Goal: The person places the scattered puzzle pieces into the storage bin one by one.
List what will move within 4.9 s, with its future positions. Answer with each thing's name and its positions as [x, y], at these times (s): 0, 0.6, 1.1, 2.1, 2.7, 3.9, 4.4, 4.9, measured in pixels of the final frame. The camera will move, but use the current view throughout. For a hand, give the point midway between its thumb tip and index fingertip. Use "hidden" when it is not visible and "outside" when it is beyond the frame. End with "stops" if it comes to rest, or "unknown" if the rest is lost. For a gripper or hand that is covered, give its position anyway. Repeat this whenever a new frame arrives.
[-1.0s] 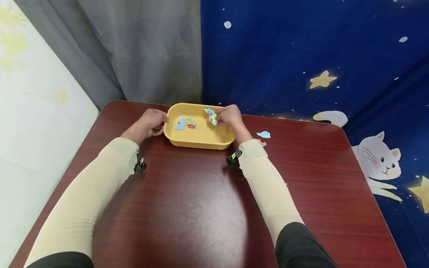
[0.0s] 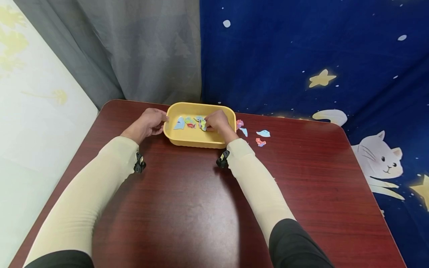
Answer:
right hand: [201, 122] [200, 124] [205, 124] [217, 111] [238, 114] [257, 136] [259, 140] [256, 143]

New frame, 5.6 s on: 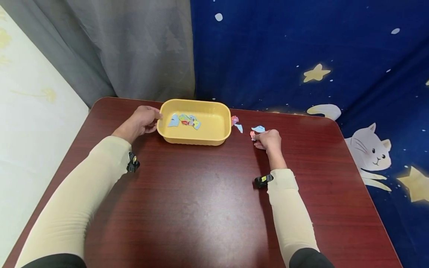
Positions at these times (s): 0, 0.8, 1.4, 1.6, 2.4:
small red-orange puzzle piece: [253, 136] [255, 115] [244, 104] [239, 102] [218, 102]
right hand: [252, 137] [255, 114] [245, 102] [240, 100] [220, 98]

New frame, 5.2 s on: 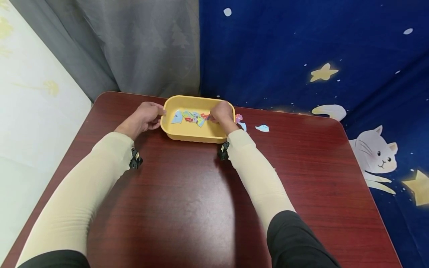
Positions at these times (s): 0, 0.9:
right hand: [210, 115] [224, 100]

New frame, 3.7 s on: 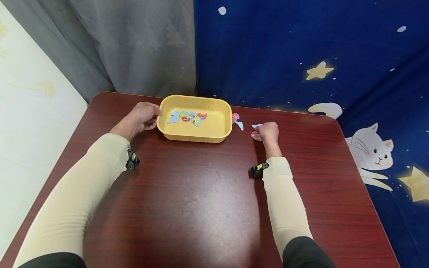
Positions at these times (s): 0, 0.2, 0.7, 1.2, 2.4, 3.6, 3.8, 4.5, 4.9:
light blue curved puzzle piece: [257, 126] [257, 126] [258, 127] [260, 120] [249, 102] [216, 111] [213, 114] [211, 119] [211, 120]
right hand: [255, 126] [253, 128] [255, 128] [259, 120] [250, 100] [217, 108] [215, 110] stops

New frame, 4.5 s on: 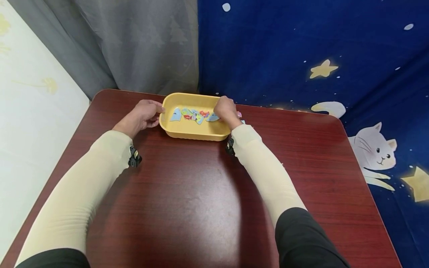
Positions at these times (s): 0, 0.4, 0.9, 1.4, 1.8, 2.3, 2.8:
right hand: [215, 109] [214, 109] [213, 110] [213, 110] [213, 110] [217, 104] [232, 95]

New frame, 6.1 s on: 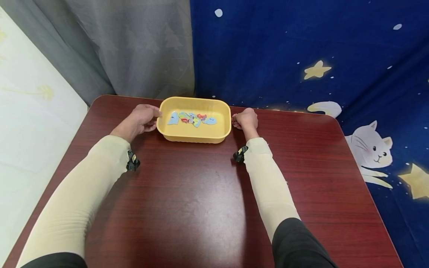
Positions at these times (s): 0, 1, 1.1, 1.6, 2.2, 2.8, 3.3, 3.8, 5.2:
pink puzzle piece: [234, 119] [240, 115] [241, 113] [241, 110] [229, 108] [210, 110] [199, 115] [188, 120] [176, 129]
right hand: [231, 119] [238, 112] [239, 111] [237, 106] [227, 107] [210, 110] [202, 115] [191, 121] [181, 128]

